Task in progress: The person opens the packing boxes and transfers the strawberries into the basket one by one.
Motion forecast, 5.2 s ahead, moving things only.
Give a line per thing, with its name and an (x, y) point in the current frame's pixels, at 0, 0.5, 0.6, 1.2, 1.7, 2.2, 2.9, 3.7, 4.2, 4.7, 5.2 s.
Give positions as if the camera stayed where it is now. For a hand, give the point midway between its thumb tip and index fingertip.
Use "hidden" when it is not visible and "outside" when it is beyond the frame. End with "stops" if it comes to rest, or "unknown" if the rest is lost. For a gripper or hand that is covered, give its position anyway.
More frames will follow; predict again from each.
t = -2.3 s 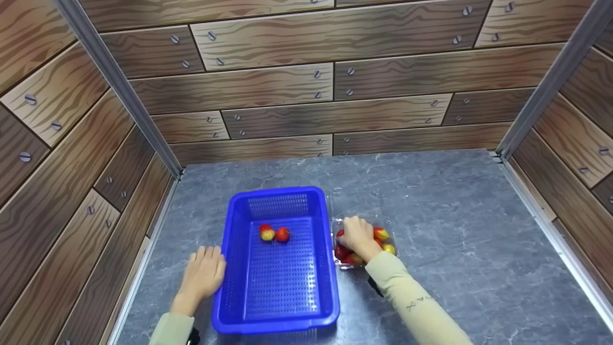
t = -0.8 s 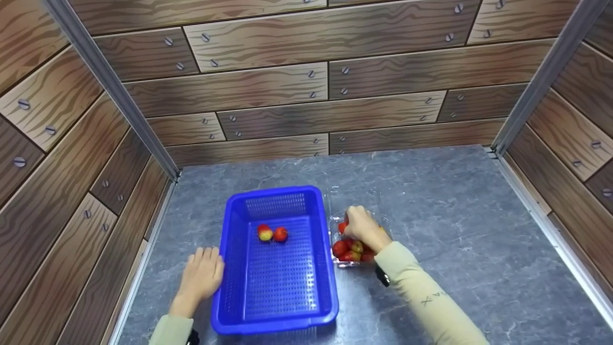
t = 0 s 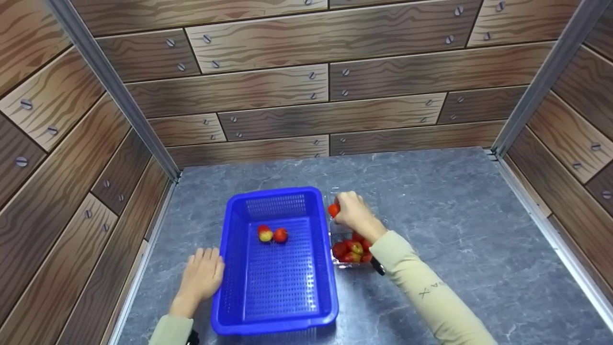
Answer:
red strawberry: (334, 209) (316, 205) (312, 207) (297, 221) (294, 230) (294, 235) stops
right hand: (346, 217) (327, 213) (323, 213) (310, 227) (309, 231) (307, 234) (309, 237) (309, 238) (309, 233) (306, 222) (325, 211)

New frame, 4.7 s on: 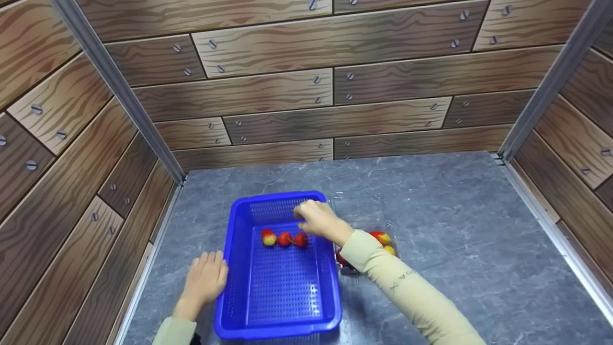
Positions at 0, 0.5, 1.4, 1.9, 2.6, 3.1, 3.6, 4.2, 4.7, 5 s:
red and yellow strawberry: (381, 238) (381, 238) (381, 238) (381, 238) (373, 237) (371, 241) (371, 239) (369, 234) (365, 230) (358, 225)
right hand: (309, 226) (329, 216) (369, 224) (384, 236) (389, 243) (385, 248) (386, 244) (384, 241) (379, 235) (371, 232)

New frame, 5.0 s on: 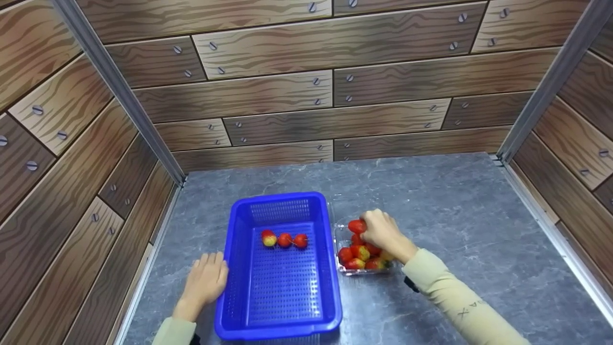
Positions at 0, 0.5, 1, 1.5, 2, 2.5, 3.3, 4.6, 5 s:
red and yellow strawberry: (358, 226) (339, 219) (311, 218) (287, 227) (269, 242) (269, 257) (266, 261) stops
right hand: (371, 233) (352, 228) (325, 226) (303, 233) (289, 247) (286, 259) (284, 264) (285, 253) (291, 242)

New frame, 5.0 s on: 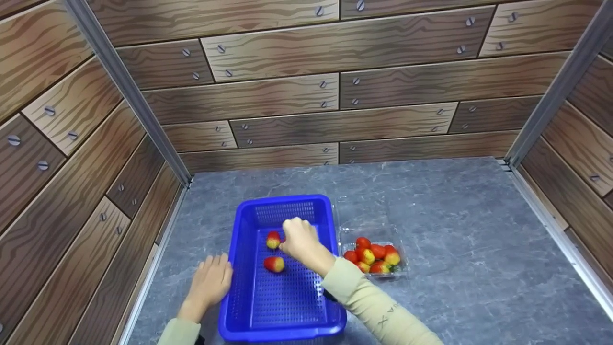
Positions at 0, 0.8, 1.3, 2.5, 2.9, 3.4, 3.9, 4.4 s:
right hand: (296, 245) (320, 229) (345, 222) (377, 258) (377, 262) (378, 261) (380, 257) (373, 254)

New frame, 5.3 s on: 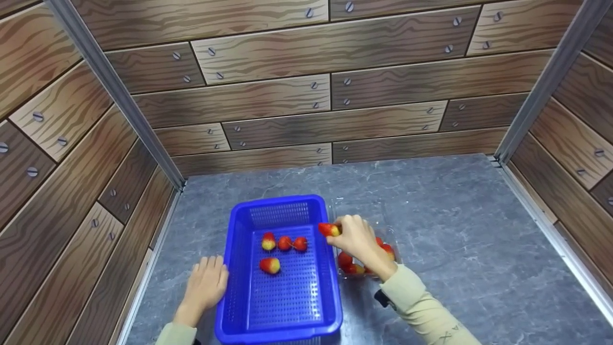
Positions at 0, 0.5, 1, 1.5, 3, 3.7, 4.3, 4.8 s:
red and yellow strawberry: (329, 230) (308, 236) (298, 244) (292, 254) (290, 265) stops
right hand: (339, 239) (320, 244) (310, 253) (306, 261) (305, 269) (307, 268) (307, 267) (308, 262)

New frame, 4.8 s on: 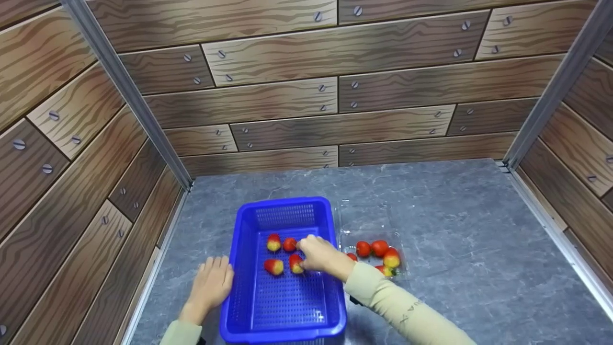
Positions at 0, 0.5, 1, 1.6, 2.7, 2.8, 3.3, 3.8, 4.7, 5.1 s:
red strawberry with green cap: (379, 248) (379, 248) (379, 248) (379, 248) (376, 252) (376, 252) (376, 253) (377, 250) (373, 242) (361, 235)
right hand: (313, 263) (312, 252) (331, 233) (369, 233) (391, 255) (389, 257) (384, 257) (384, 256) (378, 248) (364, 241)

